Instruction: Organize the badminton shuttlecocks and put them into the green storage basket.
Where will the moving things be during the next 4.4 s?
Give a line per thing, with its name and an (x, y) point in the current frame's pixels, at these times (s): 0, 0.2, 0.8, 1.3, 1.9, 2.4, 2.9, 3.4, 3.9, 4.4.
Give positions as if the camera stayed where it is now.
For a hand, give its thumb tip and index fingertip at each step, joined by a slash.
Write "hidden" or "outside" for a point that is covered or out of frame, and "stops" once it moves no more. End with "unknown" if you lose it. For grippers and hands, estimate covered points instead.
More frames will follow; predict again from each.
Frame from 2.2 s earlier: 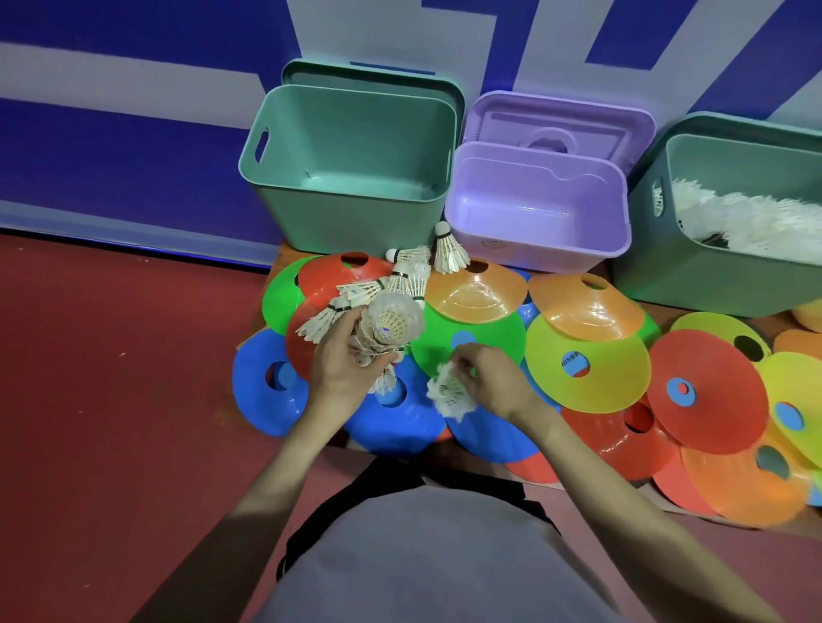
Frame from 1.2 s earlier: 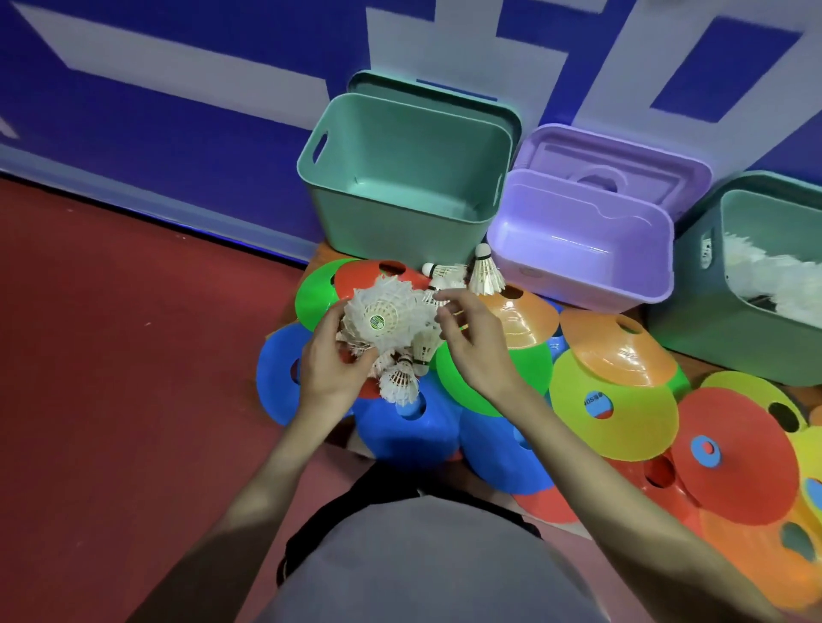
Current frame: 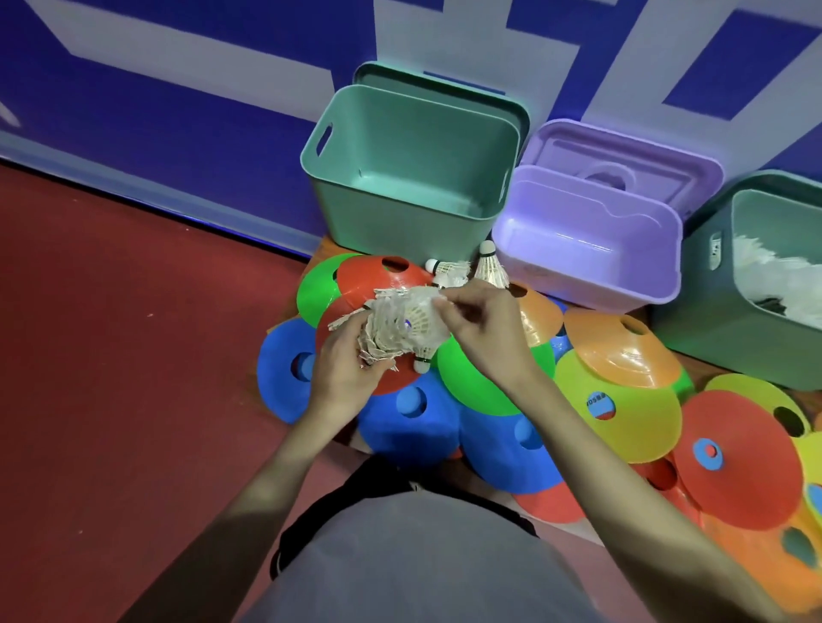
stack of white shuttlecocks: (396, 326) (384, 315) (381, 313) (436, 301) (618, 307) outside outside (803, 242) (808, 237) (797, 243)
white feather shuttlecock: (419, 319) (396, 305) (391, 301) hidden hidden hidden hidden hidden hidden hidden
white feather shuttlecock: (435, 298) (435, 298) (434, 297) (526, 280) (737, 311) hidden hidden hidden hidden hidden
left hand: (394, 356)/(375, 313) (386, 353)/(359, 311) (380, 352)/(353, 312) (427, 339)/(408, 299) (598, 343)/(587, 301) (780, 293)/(792, 249) (795, 249)/outside (756, 250)/(773, 216) (772, 237)/(782, 208) (689, 262)/(696, 232)
right hand: (438, 299)/(430, 303) (449, 264)/(438, 280) (426, 306)/(445, 318) (512, 290)/(534, 280) (766, 323)/(800, 290) outside outside outside outside (757, 304)/(773, 276)

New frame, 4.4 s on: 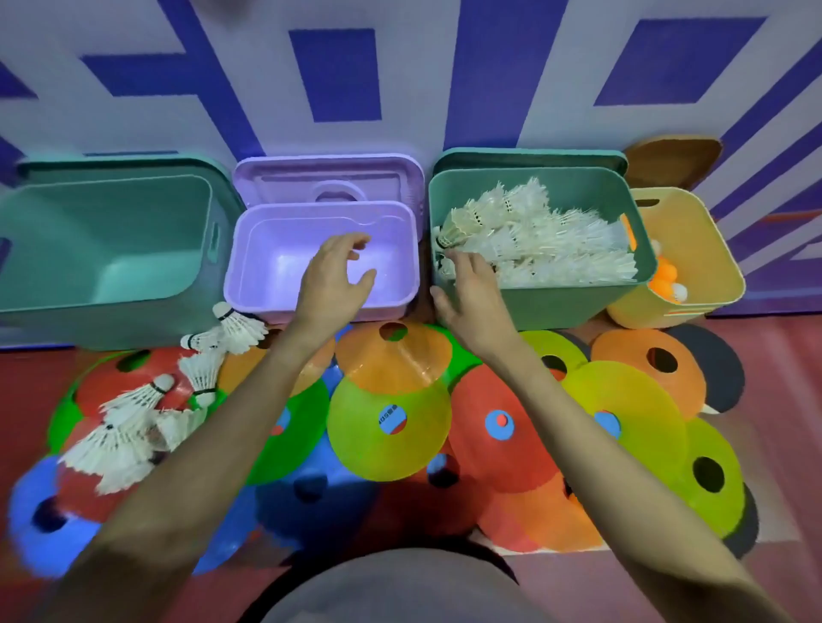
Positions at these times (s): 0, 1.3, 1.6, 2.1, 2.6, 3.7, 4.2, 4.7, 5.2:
white feather shuttlecock: (239, 328) (239, 328) (235, 327) (214, 331) (143, 355) hidden hidden hidden hidden
stack of white shuttlecocks: hidden (167, 349) (151, 350) (131, 356) (108, 376) (46, 390) (34, 401) (18, 405) outside
white feather shuttlecock: (176, 443) (176, 443) (176, 443) (176, 443) (176, 443) (176, 443) (154, 392) (46, 364) hidden
left hand: (370, 273)/(365, 242) (193, 359)/(162, 328) (180, 366)/(145, 327) (165, 373)/(143, 339) (153, 391)/(115, 343) (94, 405)/(45, 375) (85, 414)/(34, 383) (75, 416)/(27, 383) (21, 436)/outside
right hand: (438, 293)/(448, 259) (239, 351)/(256, 327) (223, 348)/(260, 327) (203, 351)/(227, 322) (182, 365)/(132, 318) (164, 402)/(154, 361) (163, 392)/(157, 393) (54, 388)/(55, 379) (146, 418)/(114, 382)

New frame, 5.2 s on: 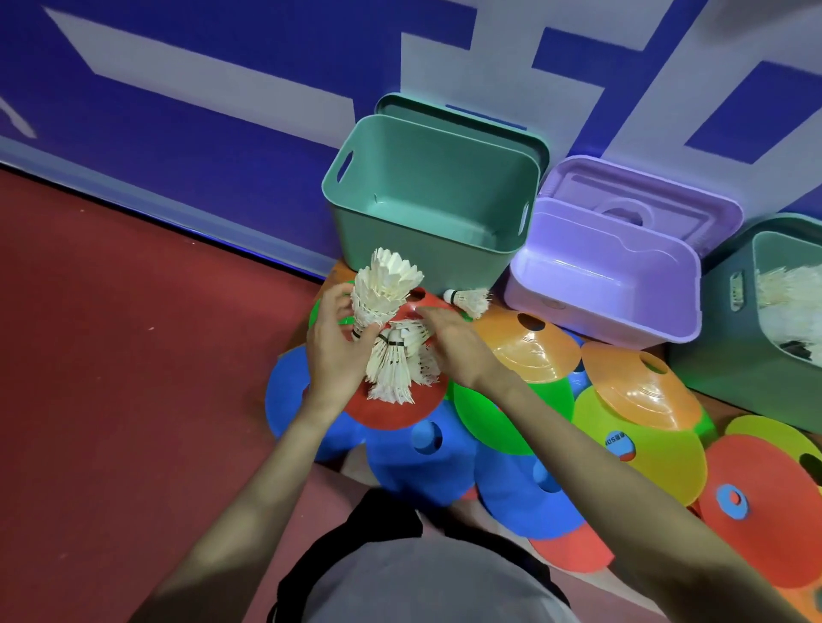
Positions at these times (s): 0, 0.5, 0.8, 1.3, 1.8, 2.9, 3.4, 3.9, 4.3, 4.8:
stack of white shuttlecocks: (381, 289) (392, 290) (445, 289) (642, 318) outside outside outside outside stops
white feather shuttlecock: (414, 334) (418, 335) (516, 310) (794, 316) hidden hidden hidden hidden hidden hidden
left hand: (379, 323)/(359, 288) (388, 325)/(368, 291) (438, 321)/(420, 286) (626, 345)/(620, 302) outside outside outside outside (658, 329)/(664, 304) (442, 337)/(446, 313)
right hand: (433, 348)/(418, 306) (438, 325)/(415, 302) (510, 325)/(532, 278) (796, 332)/(774, 337) outside outside outside outside (726, 376)/(726, 342) (518, 373)/(515, 334)

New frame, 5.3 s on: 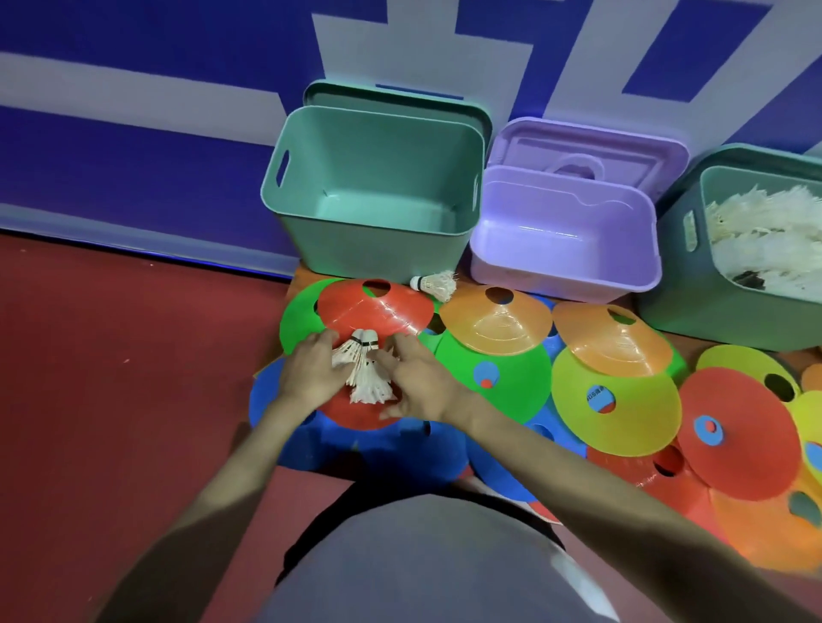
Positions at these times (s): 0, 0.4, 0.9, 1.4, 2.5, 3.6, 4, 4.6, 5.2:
white feather shuttlecock: (434, 285) (434, 285) (434, 285) (434, 285) (434, 285) (434, 285) (434, 285) (439, 280) (528, 287)
stack of white shuttlecocks: (347, 352) (341, 355) (356, 327) (305, 328) (331, 319) (360, 317) (370, 300) (376, 296) (498, 298)
white feather shuttlecock: (370, 375) (370, 375) (370, 375) (356, 380) (351, 307) hidden hidden hidden hidden
white feather shuttlecock: (401, 360) (401, 360) (401, 360) (401, 360) (401, 360) (405, 286) hidden hidden hidden
left hand: (350, 363)/(337, 340) (342, 363)/(335, 343) (359, 353)/(341, 309) (321, 353)/(297, 330) (337, 353)/(314, 324) (364, 345)/(349, 318) (362, 339)/(345, 311) (368, 333)/(351, 306) (475, 329)/(458, 297)
right hand: (385, 416)/(375, 350) (381, 371)/(369, 351) (377, 318)/(377, 324) (367, 394)/(360, 376) (386, 302)/(385, 312) (421, 300)/(419, 284) (410, 291)/(414, 278) (452, 283)/(452, 274) (560, 297)/(555, 277)

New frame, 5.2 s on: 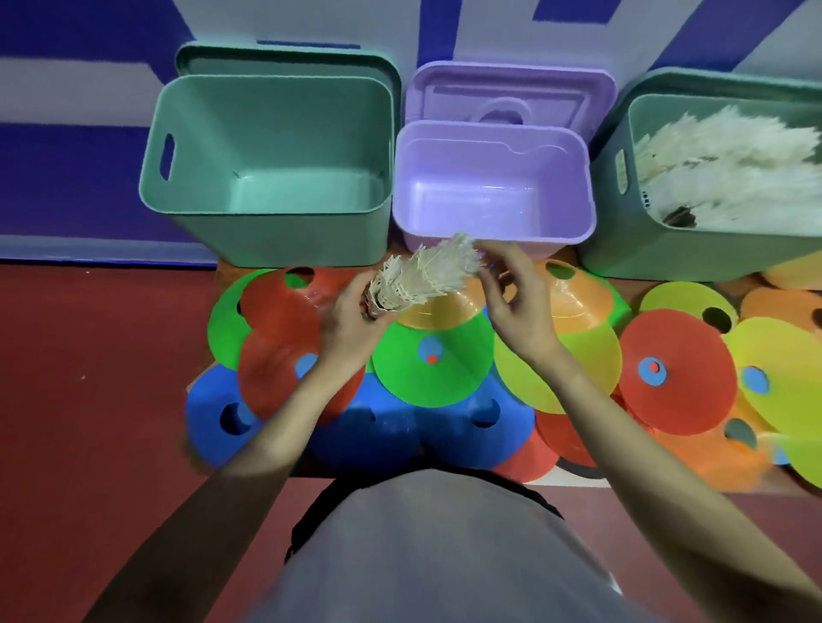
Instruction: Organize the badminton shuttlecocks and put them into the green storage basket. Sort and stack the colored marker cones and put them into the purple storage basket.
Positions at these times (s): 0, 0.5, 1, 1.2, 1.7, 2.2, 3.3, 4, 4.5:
stack of white shuttlecocks: (421, 276) (640, 217) (730, 132) (717, 142) (679, 150) (654, 168) stops
orange marker cone: (568, 294) (568, 294) (568, 294) (568, 294) (568, 294) (568, 294) (558, 294) (598, 297) (656, 267)
red marker cone: (677, 371) (677, 371) (677, 371) (677, 371) (677, 371) (677, 371) (677, 371) (670, 373) (760, 318)
left hand: (404, 312)/(386, 278) (601, 266)/(579, 238) (708, 183)/(672, 146) (716, 178)/(674, 153) (696, 183)/(650, 164) (650, 192)/(624, 165) (577, 328)/(575, 271) (614, 336)/(596, 278) (688, 294)/(631, 254)
right hand: (484, 268)/(477, 247) (712, 220)/(714, 196) (780, 114)/(779, 86) (750, 118)/(749, 92) (694, 126)/(684, 107) (658, 159)/(646, 132) (692, 356)/(706, 329) (714, 412)/(742, 397) outside/(820, 369)

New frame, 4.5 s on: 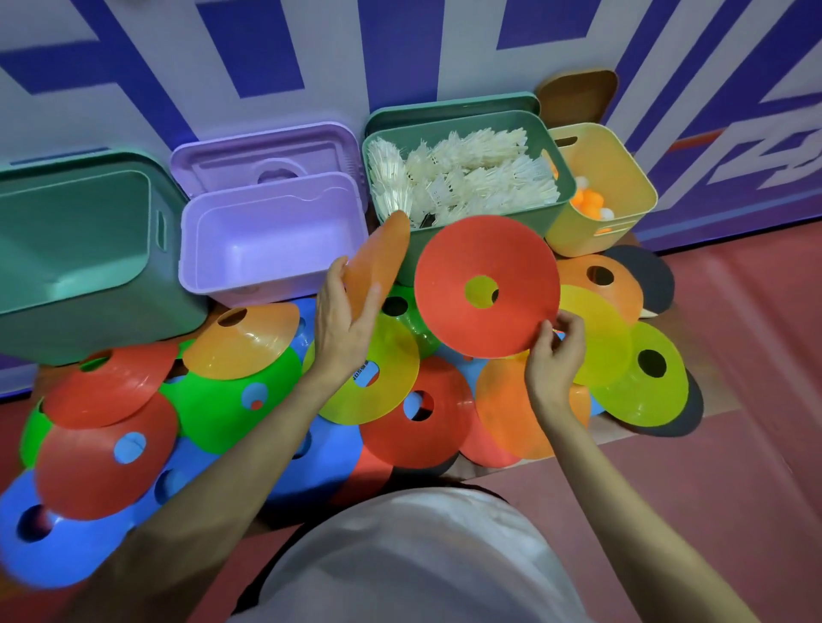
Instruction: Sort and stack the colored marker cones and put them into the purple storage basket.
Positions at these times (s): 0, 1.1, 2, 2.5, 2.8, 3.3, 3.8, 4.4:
red marker cone: (487, 286) (469, 314) (458, 312) (423, 295) (435, 263) hidden hidden hidden
yellow marker cone: (591, 335) (575, 333) (579, 321) (478, 317) (458, 317) (417, 297) (408, 299) (390, 287)
yellow marker cone: (501, 292) (501, 292) (501, 292) (501, 292) (501, 292) (506, 310) (524, 298) (469, 302)
left hand: (376, 283)/(350, 261) (415, 282)/(445, 298) (420, 277)/(436, 289) (415, 283)/(444, 289) (411, 282)/(440, 288) (368, 272)/(397, 270) (354, 271)/(379, 274) (368, 272)/(388, 277)
right hand: (549, 322)/(547, 316) (580, 359)/(601, 371) (606, 372)/(605, 368) (533, 340)/(543, 323) (510, 331)/(515, 310) (496, 322)/(496, 288) (480, 301)/(527, 268) (528, 286)/(520, 312)

